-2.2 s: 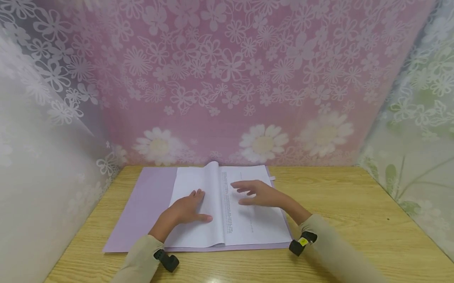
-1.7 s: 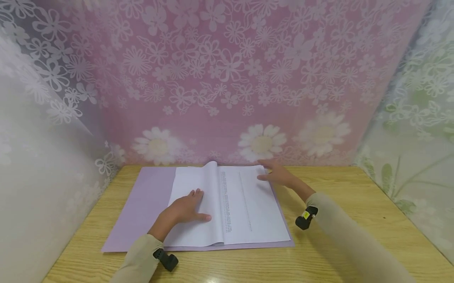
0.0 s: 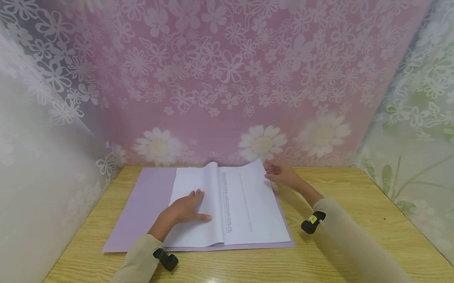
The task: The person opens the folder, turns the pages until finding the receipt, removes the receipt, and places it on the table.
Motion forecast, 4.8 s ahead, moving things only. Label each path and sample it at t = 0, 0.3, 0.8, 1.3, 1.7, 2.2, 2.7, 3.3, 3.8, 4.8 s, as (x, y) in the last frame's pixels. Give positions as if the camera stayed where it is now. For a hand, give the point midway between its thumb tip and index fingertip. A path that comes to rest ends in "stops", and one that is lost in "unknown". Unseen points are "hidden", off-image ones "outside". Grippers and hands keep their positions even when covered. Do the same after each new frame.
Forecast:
white printed page: (253, 204) (252, 203) (253, 203) (253, 203) (252, 204) (252, 203) (252, 204) (252, 202) (250, 202) (232, 198)
right hand: (269, 168) (270, 173) (270, 175) (267, 167) (265, 169) (265, 167) (264, 168) (267, 170) (261, 182) (241, 193)

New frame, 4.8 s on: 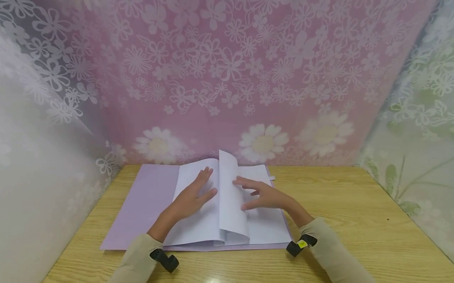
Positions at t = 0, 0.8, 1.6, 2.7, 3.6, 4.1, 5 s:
white printed page: (233, 198) (216, 199) (208, 200) (199, 204) stops
white printed page: (262, 212) (262, 212) (262, 212) (262, 212) (247, 208) (247, 207) (246, 213)
right hand: (242, 193) (236, 198) (232, 203) (264, 167) (266, 169) (267, 167) (272, 178)

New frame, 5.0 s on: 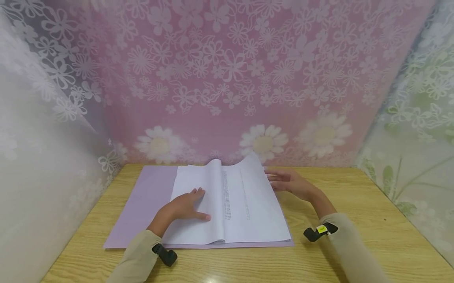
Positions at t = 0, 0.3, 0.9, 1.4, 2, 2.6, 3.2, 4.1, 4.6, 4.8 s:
white printed page: (252, 200) (250, 201) (244, 201) (239, 197) (235, 197) (220, 197) (210, 196) (200, 203) stops
right hand: (272, 177) (267, 184) (255, 188) (249, 191) (245, 196) (243, 196) (239, 198) (231, 208) (233, 207) (235, 201)

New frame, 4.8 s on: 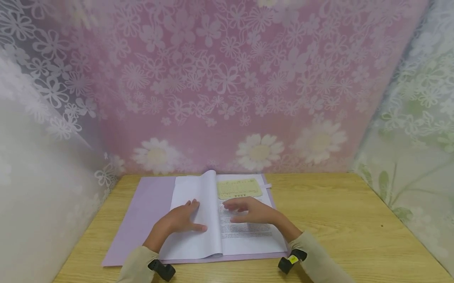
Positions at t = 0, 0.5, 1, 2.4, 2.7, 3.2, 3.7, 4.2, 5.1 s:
pale yellow receipt: (240, 189) (240, 189) (240, 189) (239, 190) (238, 189) (239, 189) (252, 188) (264, 186) (291, 198)
right hand: (232, 211) (252, 173) (259, 176) (255, 180) (255, 176) (256, 175) (268, 173) (281, 171) (307, 179)

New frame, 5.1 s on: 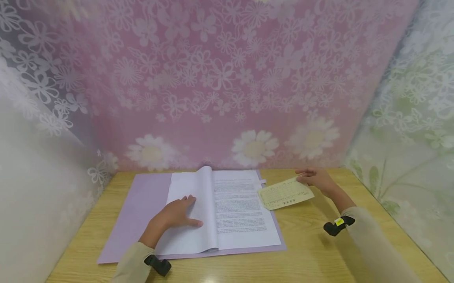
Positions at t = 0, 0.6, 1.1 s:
pale yellow receipt: (286, 193) (291, 197) (298, 197)
right hand: (301, 175) (306, 179) (312, 183)

